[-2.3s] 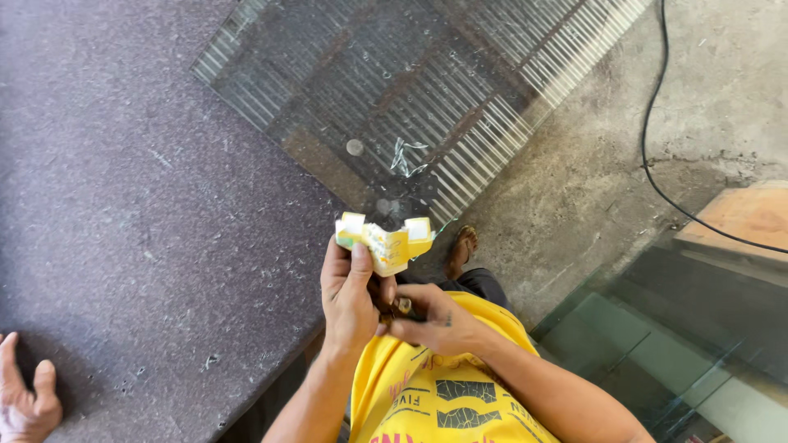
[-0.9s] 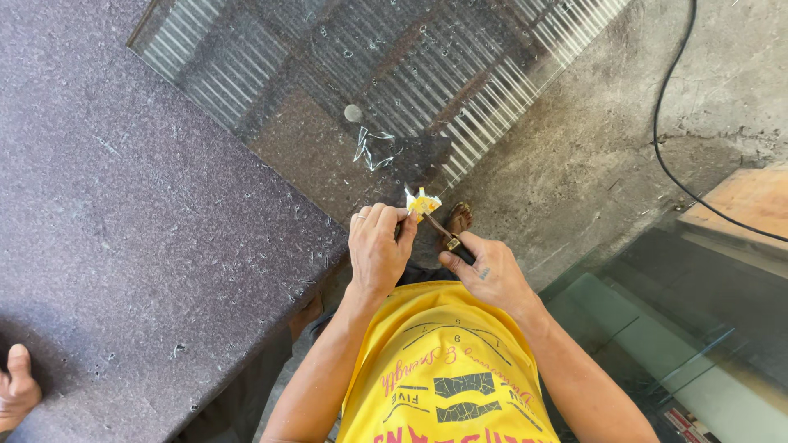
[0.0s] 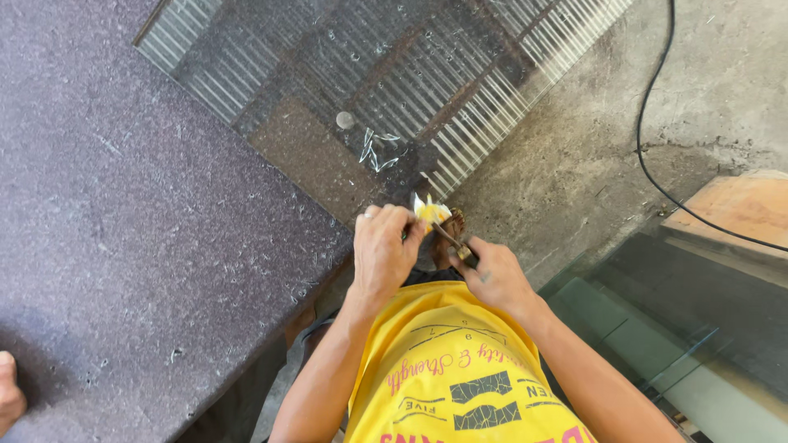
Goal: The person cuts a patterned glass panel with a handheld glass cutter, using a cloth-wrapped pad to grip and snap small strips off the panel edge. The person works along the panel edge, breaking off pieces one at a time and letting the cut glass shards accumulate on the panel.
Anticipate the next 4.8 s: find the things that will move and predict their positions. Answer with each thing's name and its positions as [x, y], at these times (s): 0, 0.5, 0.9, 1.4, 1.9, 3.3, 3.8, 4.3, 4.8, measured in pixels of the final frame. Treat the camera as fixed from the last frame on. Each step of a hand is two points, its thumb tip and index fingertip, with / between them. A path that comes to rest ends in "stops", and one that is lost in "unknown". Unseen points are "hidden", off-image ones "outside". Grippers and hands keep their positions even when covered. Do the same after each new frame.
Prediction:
yellow and white folded pad: [431, 212] [400, 167] [443, 209] [430, 195] [428, 194] [446, 191] [439, 189] [437, 189] [452, 200]
black-handled glass pliers: [461, 249] [472, 212] [497, 259] [463, 233] [461, 230] [496, 249] [471, 230] [471, 228] [485, 239]
left hand: [424, 225]/[415, 229] [401, 182]/[402, 178] [434, 223]/[424, 221] [425, 205]/[411, 212] [426, 203]/[409, 210] [441, 209]/[430, 211] [435, 198]/[419, 209] [436, 197]/[417, 208] [450, 214]/[433, 218]
right hand: [456, 262]/[464, 247] [466, 234]/[486, 233] [487, 271]/[500, 272] [451, 247]/[455, 249] [450, 242]/[466, 230] [491, 266]/[508, 267] [464, 244]/[480, 243] [458, 240]/[475, 225] [478, 250]/[490, 236]

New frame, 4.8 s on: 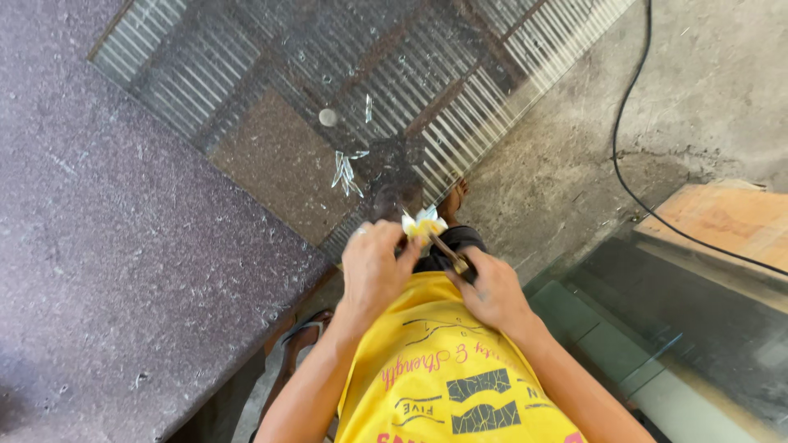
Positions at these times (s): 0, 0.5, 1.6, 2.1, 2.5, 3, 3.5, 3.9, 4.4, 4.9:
yellow and white folded pad: [424, 225] [373, 179] [418, 210] [427, 216] [406, 195] [440, 215] [425, 201] [425, 200] [427, 199] [470, 235]
black-handled glass pliers: [457, 261] [463, 224] [451, 244] [458, 250] [462, 231] [492, 259] [460, 236] [460, 236] [460, 236] [511, 270]
left hand: [421, 238]/[404, 242] [375, 193]/[375, 196] [411, 219]/[398, 226] [421, 228]/[408, 231] [405, 215]/[402, 210] [433, 231]/[422, 230] [419, 212]/[406, 216] [420, 211]/[406, 216] [422, 210]/[410, 214] [462, 248]/[447, 249]
right hand: [449, 272]/[462, 257] [453, 242]/[476, 240] [441, 253]/[452, 239] [451, 258]/[461, 245] [459, 255]/[480, 251] [483, 272]/[498, 270] [451, 253]/[464, 246] [449, 248]/[463, 238] [456, 247]/[459, 238] [498, 282]/[519, 266]

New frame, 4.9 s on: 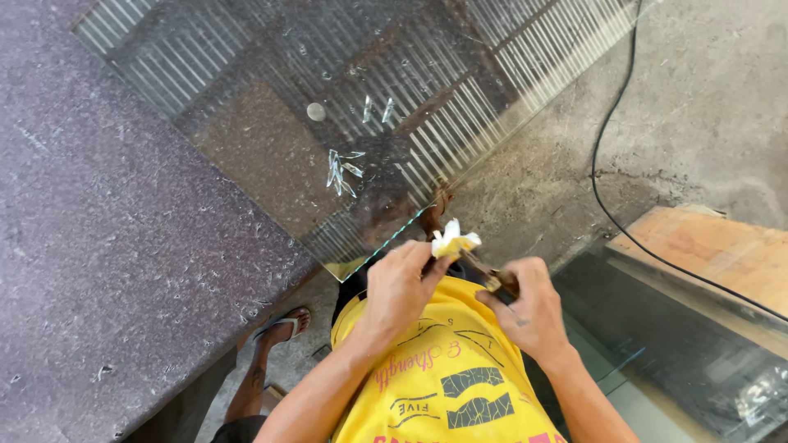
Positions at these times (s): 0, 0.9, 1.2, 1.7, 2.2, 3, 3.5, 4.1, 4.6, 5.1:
yellow and white folded pad: [454, 242] [423, 199] [420, 197] [418, 197] [423, 196] [441, 231] [427, 192] [426, 192] [429, 193] [400, 162]
black-handled glass pliers: [491, 279] [456, 240] [450, 237] [450, 235] [448, 234] [498, 259] [456, 232] [457, 231] [458, 232] [478, 208]
left hand: [446, 255]/[431, 255] [416, 210]/[403, 212] [414, 208]/[398, 213] [413, 208]/[397, 213] [417, 214]/[404, 214] [428, 236]/[421, 229] [420, 203]/[409, 201] [419, 203]/[406, 203] [424, 207]/[412, 205] [398, 176]/[396, 176]
right hand: [478, 290]/[499, 276] [451, 258]/[463, 258] [439, 251]/[453, 249] [436, 247]/[457, 236] [441, 248]/[452, 243] [484, 269]/[493, 264] [446, 248]/[456, 245] [446, 241]/[464, 231] [453, 243]/[465, 234] [473, 231]/[492, 230]

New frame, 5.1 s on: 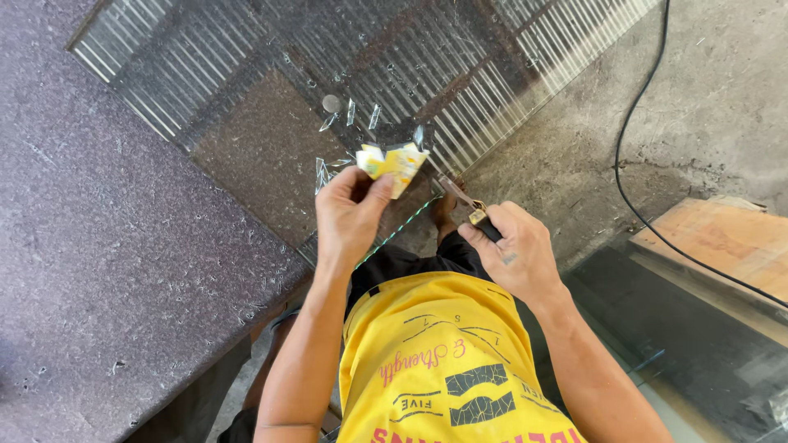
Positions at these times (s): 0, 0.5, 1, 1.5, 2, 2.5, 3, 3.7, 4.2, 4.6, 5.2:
yellow and white folded pad: [393, 166] [438, 205] [433, 193] [431, 189] [431, 189] [432, 187] [459, 221] [442, 216] [355, 179] [444, 189] [436, 184]
black-handled glass pliers: [474, 212] [474, 245] [469, 232] [463, 228] [463, 229] [465, 227] [499, 260] [527, 257] [519, 258] [502, 250] [470, 226]
left hand: [391, 180]/[390, 180] [431, 217]/[423, 216] [424, 207]/[412, 211] [420, 201]/[410, 209] [420, 199]/[410, 207] [423, 198]/[411, 206] [450, 239]/[435, 239] [435, 232]/[425, 231] [357, 194]/[352, 199] [434, 206]/[422, 206] [428, 196]/[418, 199]
right hand: [469, 235]/[488, 234] [472, 265]/[481, 262] [462, 250]/[475, 248] [452, 244]/[470, 244] [454, 242]/[476, 235] [456, 236]/[464, 229] [486, 273]/[504, 262] [509, 265]/[524, 269] [504, 267]/[520, 271] [491, 263]/[503, 261] [461, 241]/[472, 237]

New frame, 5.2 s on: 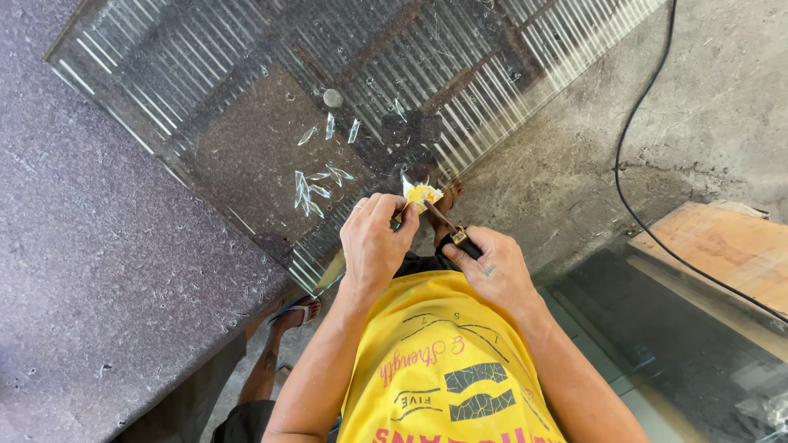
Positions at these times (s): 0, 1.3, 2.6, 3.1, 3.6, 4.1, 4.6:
yellow and white folded pad: [421, 194] [420, 192] [433, 194] [431, 190] [433, 189] [443, 209] [384, 192]
black-handled glass pliers: [457, 235] [456, 231] [480, 244] [474, 235] [473, 233] [495, 251] [488, 254]
left hand: [413, 207]/[402, 210] [414, 205]/[401, 207] [425, 208]/[418, 206] [424, 202]/[414, 202] [423, 202]/[414, 202] [438, 226]/[425, 225] [385, 202]/[387, 199]
right hand: [447, 250]/[459, 246] [449, 237]/[459, 234] [473, 260]/[486, 259] [463, 248]/[478, 245] [462, 239]/[469, 233] [481, 266]/[502, 253] [472, 264]/[480, 254]

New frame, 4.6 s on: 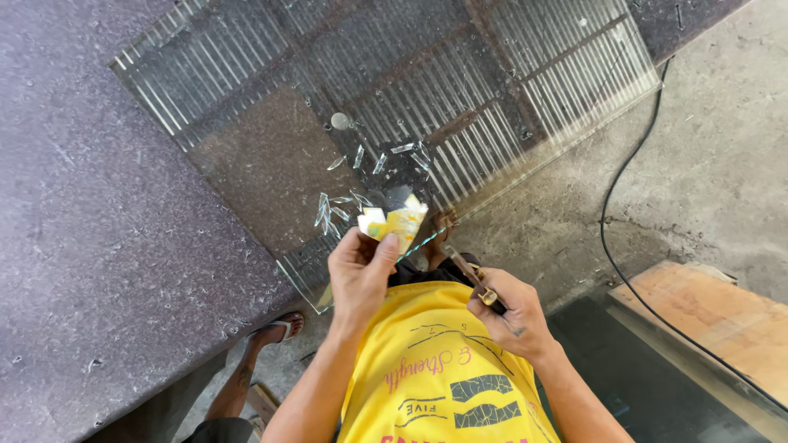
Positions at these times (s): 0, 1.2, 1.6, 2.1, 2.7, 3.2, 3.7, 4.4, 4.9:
yellow and white folded pad: [394, 223] [409, 231] [452, 226] [447, 217] [447, 215] [446, 214] [475, 275] [469, 234] [454, 213]
black-handled glass pliers: [484, 292] [475, 305] [499, 293] [474, 258] [472, 258] [469, 254] [506, 314] [507, 288] [481, 255]
left hand: [395, 233]/[395, 230] [409, 246]/[410, 232] [440, 240]/[433, 234] [438, 225]/[427, 225] [439, 224]/[427, 226] [439, 225]/[425, 226] [464, 289]/[452, 285] [456, 245]/[448, 239] [447, 223]/[429, 229]
right hand: [468, 300]/[477, 291] [468, 325]/[473, 313] [492, 303]/[503, 307] [462, 269]/[475, 268] [456, 269]/[479, 270] [461, 262]/[470, 259] [489, 320]/[507, 310] [494, 296]/[510, 302] [468, 265]/[484, 273]

